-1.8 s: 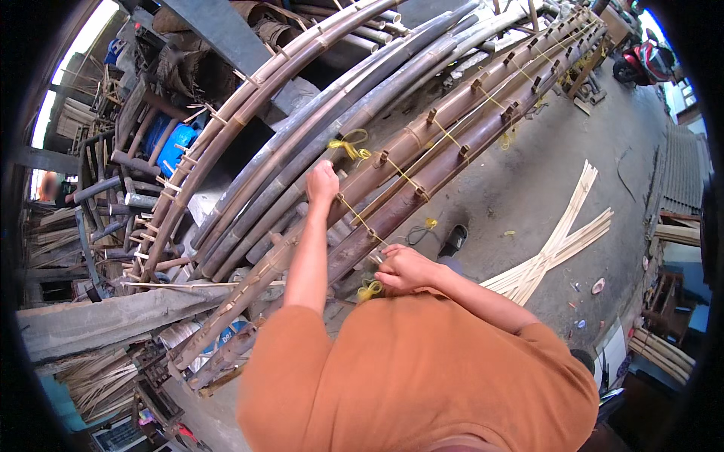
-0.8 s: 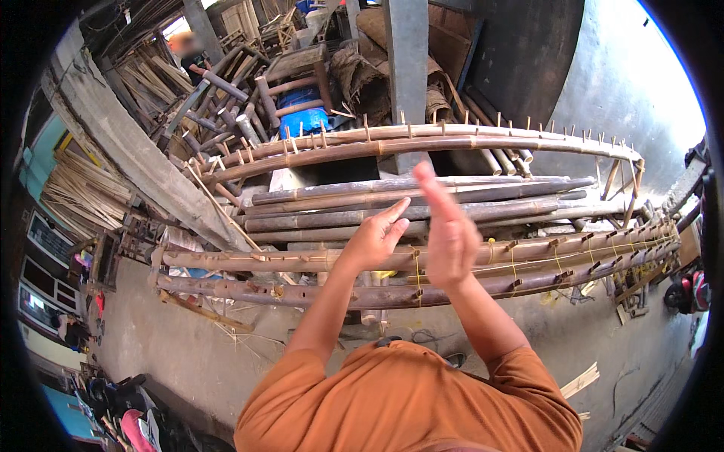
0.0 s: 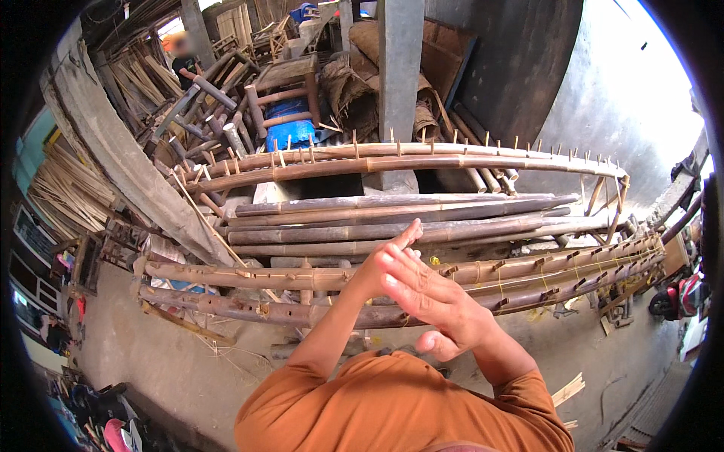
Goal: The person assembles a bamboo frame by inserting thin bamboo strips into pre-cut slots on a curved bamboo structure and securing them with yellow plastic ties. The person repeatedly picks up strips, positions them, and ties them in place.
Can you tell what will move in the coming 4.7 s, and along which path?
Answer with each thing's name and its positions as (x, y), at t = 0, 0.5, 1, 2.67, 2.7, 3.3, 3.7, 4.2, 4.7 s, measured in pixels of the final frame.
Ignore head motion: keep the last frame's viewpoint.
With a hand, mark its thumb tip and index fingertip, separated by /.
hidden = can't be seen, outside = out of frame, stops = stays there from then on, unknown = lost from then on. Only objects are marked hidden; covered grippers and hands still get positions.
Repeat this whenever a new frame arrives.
thin bamboo strip: hidden hidden hidden (510, 433) (521, 433) (646, 332) (606, 272) (597, 259) (634, 255)
left hand: (420, 267)/(415, 222) (417, 265)/(421, 245) (466, 329)/(471, 322) (475, 439)/(472, 432) (476, 438)/(472, 431) (594, 347)/(596, 337) (575, 286)/(563, 294) (580, 254)/(572, 250) (647, 256)/(644, 247)
right hand: (421, 344)/(383, 279) (483, 247)/(465, 212) (488, 298)/(474, 283) (516, 433)/(512, 433) (527, 433)/(522, 432) (652, 328)/(650, 324) (615, 270)/(613, 267) (614, 306)/(607, 308) (646, 306)/(643, 305)

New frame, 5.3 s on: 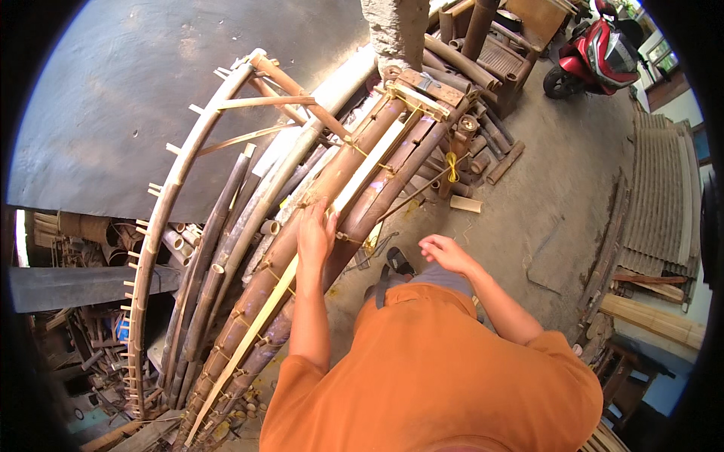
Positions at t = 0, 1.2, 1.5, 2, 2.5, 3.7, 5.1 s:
thin bamboo strip: (308, 243) (325, 231) (323, 234) (333, 220) (363, 184) (359, 186) (288, 287)
yellow plastic tie: (364, 155) (399, 154) (306, 152) (382, 171) (373, 157) stops
yellow plastic tie: (451, 165) (451, 165) (451, 165) (451, 165) (451, 165) (338, 57) (412, 106)
yellow plastic tie: hidden (325, 216) (325, 216) (325, 216) (325, 216) (325, 216) (310, 227)
left hand: (334, 216)/(326, 208) (371, 174)/(362, 177) (367, 165)/(366, 173) (370, 156)/(371, 159) (368, 116)/(362, 120) (408, 124)/(407, 128) (330, 225)/(322, 221)
right hand: (426, 245)/(421, 247) (323, 160)/(325, 174) (318, 145)/(322, 141) (396, 213)/(411, 217) (443, 163)/(438, 158) (342, 49)/(345, 61) (278, 250)/(286, 259)

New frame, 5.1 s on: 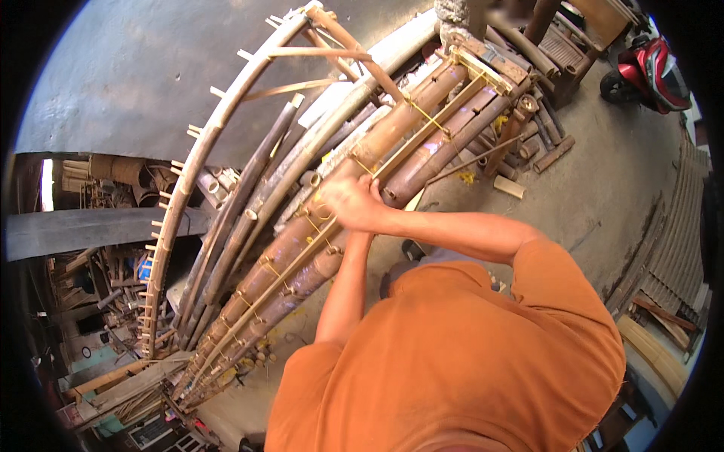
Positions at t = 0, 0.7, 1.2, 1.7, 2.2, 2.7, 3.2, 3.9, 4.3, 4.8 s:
thin bamboo strip: (322, 240) (311, 247) (311, 247) (273, 284) (216, 349) stops
yellow plastic tie: (356, 181) (372, 186) (397, 153) stops
yellow plastic tie: (320, 232) (320, 232) (320, 232) (298, 234) (347, 214) (379, 172) stops
left hand: (375, 182)/(367, 177) (344, 141)/(355, 144) (296, 196)/(289, 194) (328, 229)/(330, 227) (292, 192)/(303, 192) (255, 233)/(253, 224) (275, 318)/(267, 309) (266, 320)/(260, 307) (256, 336)/(246, 319) (257, 332)/(245, 314)
right hand: (322, 199)/(328, 209) (395, 235)/(413, 241) (355, 278)/(355, 275) (284, 202)/(304, 197) (336, 283)/(350, 286) (345, 282)/(346, 272) (305, 333)/(307, 325) (293, 325)/(294, 318) (272, 328)/(268, 320) (272, 323)/(264, 312)

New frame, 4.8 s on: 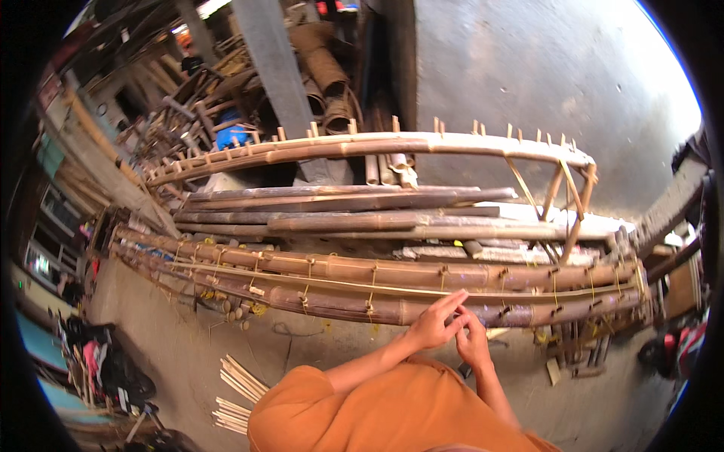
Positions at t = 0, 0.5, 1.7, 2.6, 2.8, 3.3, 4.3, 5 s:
thin bamboo strip: (356, 287) (356, 287) (356, 287) (450, 287) (450, 289) (449, 286) (410, 284) (404, 287)
yellow plastic tie: (450, 294) (450, 294) (475, 292) (503, 289) (503, 289) (503, 289) (503, 289) hidden
yellow plastic tie: (372, 286) (372, 286) hidden (399, 270) (442, 299) (437, 290) stops
yellow plastic tie: hidden hidden hidden (385, 292) (385, 292) (377, 294) (362, 298) (387, 292)
left hand: (465, 318)/(464, 292) (491, 294)/(492, 275) (491, 238)/(489, 237) (436, 287)/(434, 288) (432, 286)/(427, 290) (443, 237)/(439, 237) (370, 281)/(369, 283) (361, 239)/(360, 241)
right hand: (460, 322)/(460, 306) (502, 329)/(490, 323) (475, 337)/(479, 348) (435, 248)/(435, 259) (421, 314)/(424, 324) (399, 333)/(404, 335) (341, 317)/(350, 329) (417, 375)/(400, 357)

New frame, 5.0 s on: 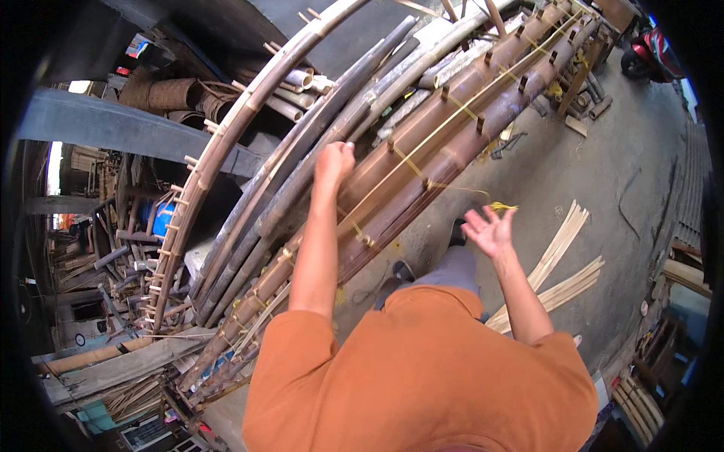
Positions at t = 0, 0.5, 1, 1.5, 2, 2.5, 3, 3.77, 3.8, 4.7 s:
thin bamboo strip: (424, 145) (405, 162) (403, 158) (403, 163) (402, 165) (362, 200) (369, 202) (356, 203) (356, 203) (314, 247)
yellow plastic tie: (354, 226) (350, 227) (253, 206) (354, 229) (347, 220) stops
yellow plastic tie: hidden (298, 275) (298, 275) (298, 275) (299, 282) (299, 290) (262, 273) (338, 275) (336, 275) hidden
yellow plastic tie: hidden hidden hidden hidden hidden (266, 308) (266, 308) hidden hidden (233, 296)
left hand: (347, 144)/(347, 149) (351, 219)/(348, 215) (344, 217)/(339, 209) (346, 218)/(349, 220) (315, 183)/(311, 177) (310, 272)/(305, 268) (303, 269)/(308, 264) (281, 223)/(285, 221) (281, 223)/(284, 221) (268, 304)/(274, 302)
right hand: (509, 206)/(480, 206) (370, 229)/(359, 237) (287, 216)/(297, 222) (363, 283)/(378, 281) (347, 303)/(351, 282) (291, 296)/(295, 305) (268, 256)/(283, 245) (364, 291)/(358, 300) (379, 281)/(368, 291) (225, 309)/(239, 314)

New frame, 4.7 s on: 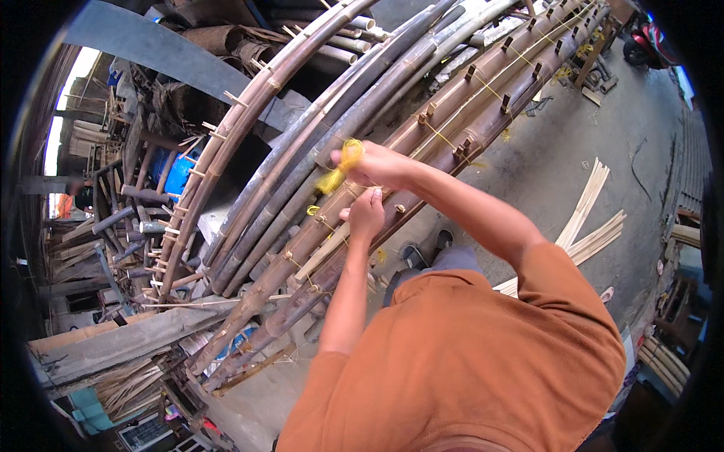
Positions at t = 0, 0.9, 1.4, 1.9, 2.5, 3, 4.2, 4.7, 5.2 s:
thin bamboo strip: (458, 111) (444, 134) (438, 139) (440, 141) (440, 141) (410, 161) (425, 157) stops
yellow plastic tie: (343, 167) (389, 187) stops
yellow plastic tie: (334, 232) (334, 232) (295, 250) (339, 236) (343, 231) stops
yellow plastic tie: hidden hidden hidden hidden (310, 264) (268, 292) (306, 300) (301, 271) (301, 271)
left hand: (379, 190)/(381, 193) (324, 209)/(320, 204) (344, 232)/(346, 231) (315, 200)/(323, 202) (294, 259)/(297, 253) (311, 257)/(317, 255) (276, 233)/(276, 229) (288, 294)/(293, 283) (346, 310)/(348, 292)
right hand: (341, 172)/(352, 188) (416, 240)/(394, 254) (297, 210)/(312, 202) (352, 283)/(370, 287) (333, 285)/(327, 291) (257, 255)/(280, 243) (456, 236)/(447, 248) (396, 268)/(411, 258) (402, 301)/(410, 296)

